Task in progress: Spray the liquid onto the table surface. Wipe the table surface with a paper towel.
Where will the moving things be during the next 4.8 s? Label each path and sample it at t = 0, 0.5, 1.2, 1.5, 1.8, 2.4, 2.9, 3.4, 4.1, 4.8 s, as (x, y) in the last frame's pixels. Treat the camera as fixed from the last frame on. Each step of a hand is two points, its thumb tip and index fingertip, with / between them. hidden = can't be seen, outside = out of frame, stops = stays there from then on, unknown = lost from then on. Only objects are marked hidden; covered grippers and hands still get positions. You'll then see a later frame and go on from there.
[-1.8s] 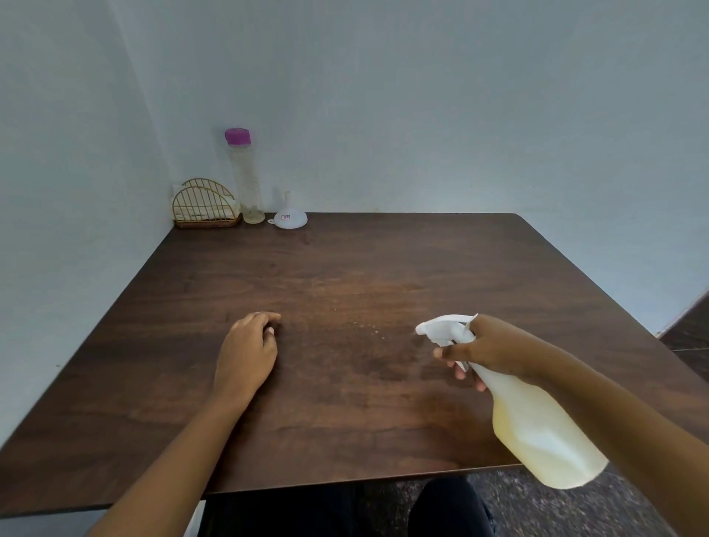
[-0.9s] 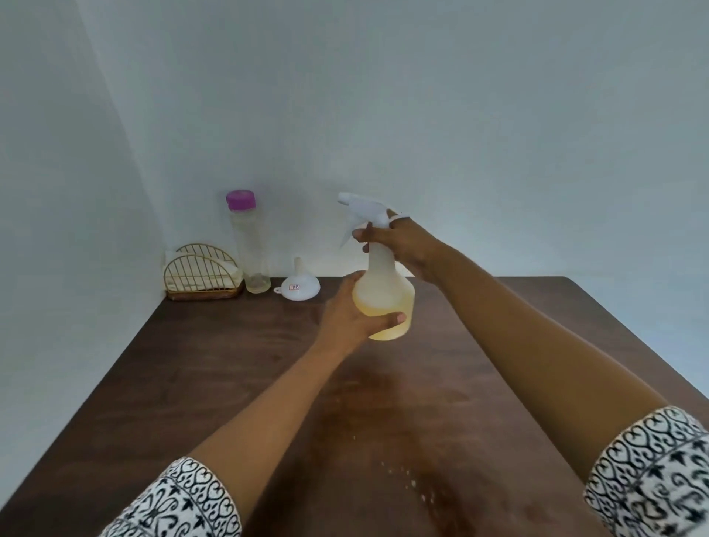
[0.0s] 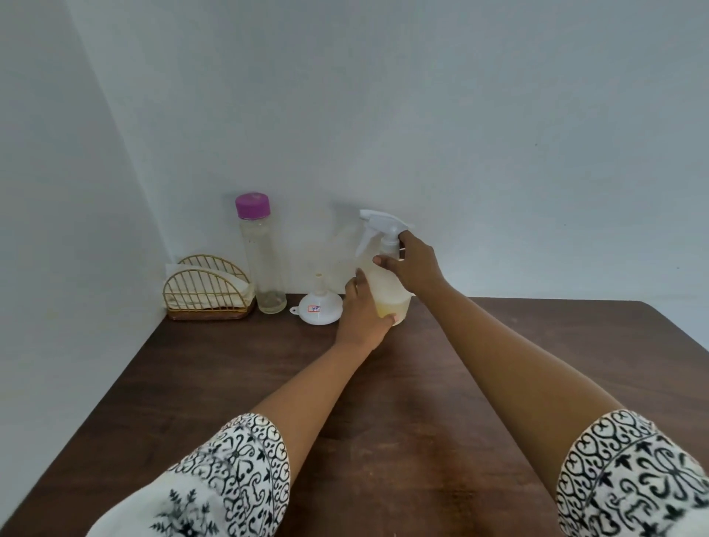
white paper towel: hidden hidden hidden (211, 270) (235, 274) outside outside outside outside outside
left hand: (399, 315)/(356, 268) (192, 277)/(192, 233) (205, 289)/(214, 250) (206, 290)/(212, 250) (210, 302)/(201, 236) outside outside outside outside outside/(279, 525)
right hand: (374, 260)/(389, 248) (260, 277)/(258, 263) (238, 275)/(236, 271) (222, 254)/(225, 251) (235, 235)/(235, 238) (540, 532)/outside outside outside outside outside

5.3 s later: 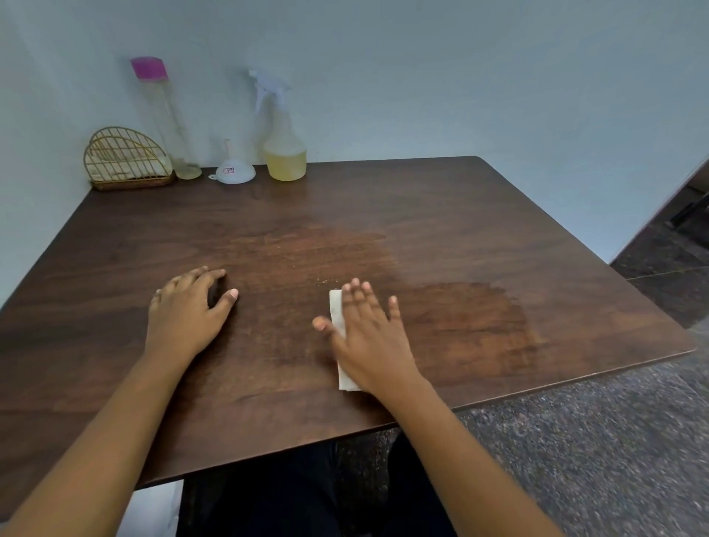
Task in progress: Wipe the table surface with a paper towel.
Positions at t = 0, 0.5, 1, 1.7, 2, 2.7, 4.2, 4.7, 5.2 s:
white paper towel: (346, 335) (416, 304) (455, 302) (429, 279) (267, 287) (290, 264) (329, 219) (224, 231) (199, 261)
left hand: (233, 292)/(219, 275) (230, 292)/(218, 273) (206, 289)/(198, 271) (184, 288)/(177, 266) (185, 287)/(178, 264) (184, 283)/(179, 262) (149, 271)/(143, 250) (126, 272)/(117, 251) (106, 284)/(107, 259)
right hand: (320, 322)/(348, 276) (384, 312)/(420, 276) (422, 304)/(463, 278) (394, 279)/(437, 260) (238, 303)/(275, 264) (264, 275)/(297, 243) (301, 219)/(338, 206) (194, 237)/(232, 214) (167, 273)/(205, 241)

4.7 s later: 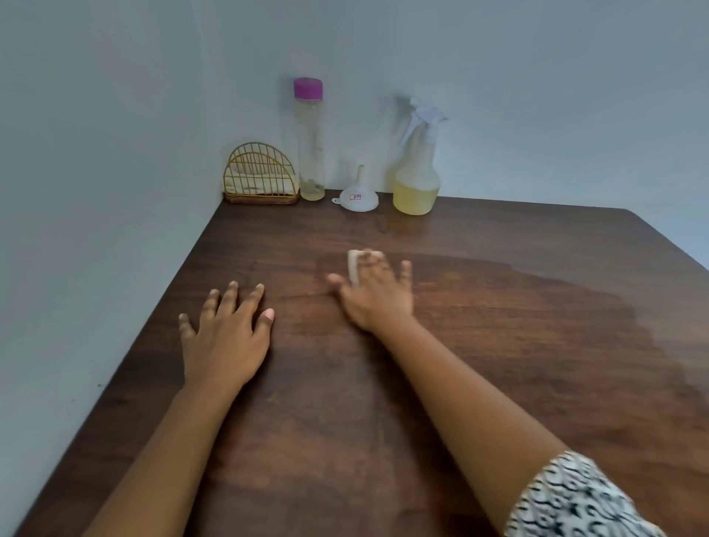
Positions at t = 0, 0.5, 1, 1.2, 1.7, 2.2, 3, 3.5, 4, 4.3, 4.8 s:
white paper towel: (360, 269) (339, 303) (331, 356) (440, 362) (465, 426) (374, 324) (365, 266) (607, 287) (621, 317) outside (429, 425)
left hand: (267, 305)/(256, 278) (248, 316)/(247, 286) (243, 357)/(236, 320) (245, 360)/(238, 322) (244, 361)/(237, 324) (246, 348)/(241, 311) (279, 317)/(263, 288) (436, 329)/(419, 293) (444, 335)/(426, 301) (442, 336)/(423, 303) (366, 342)/(356, 314)
right hand: (334, 274)/(367, 249) (310, 315)/(344, 280) (297, 378)/(335, 324) (403, 374)/(444, 333) (420, 442)/(468, 383) (332, 337)/(375, 299) (338, 269)/(367, 247) (586, 284)/(608, 273) (603, 321)/(616, 296) outside (364, 490)/(417, 393)

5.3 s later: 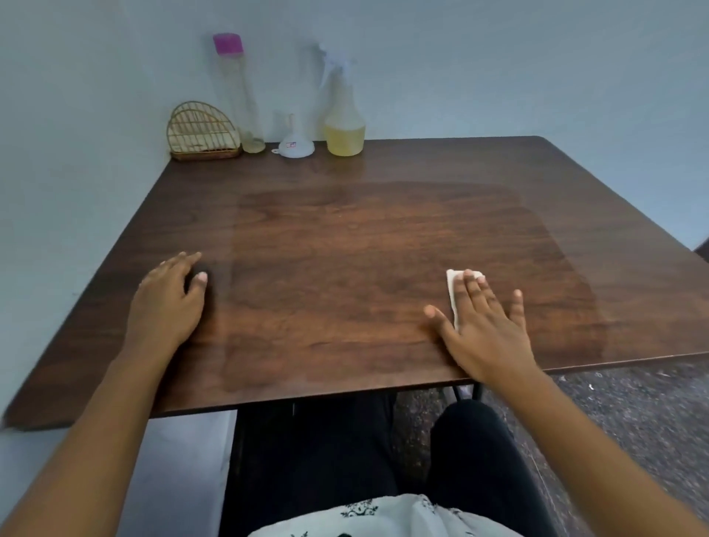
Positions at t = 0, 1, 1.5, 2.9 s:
white paper towel: (461, 295) (498, 347) (538, 449) (687, 107)
left hand: (201, 278)/(196, 257) (214, 278)/(211, 264) (399, 288)/(409, 273) (626, 141)/(610, 143)
right hand: (431, 305)/(462, 269) (537, 384)/(506, 334) (505, 415)/(498, 425) (690, 100)/(694, 97)

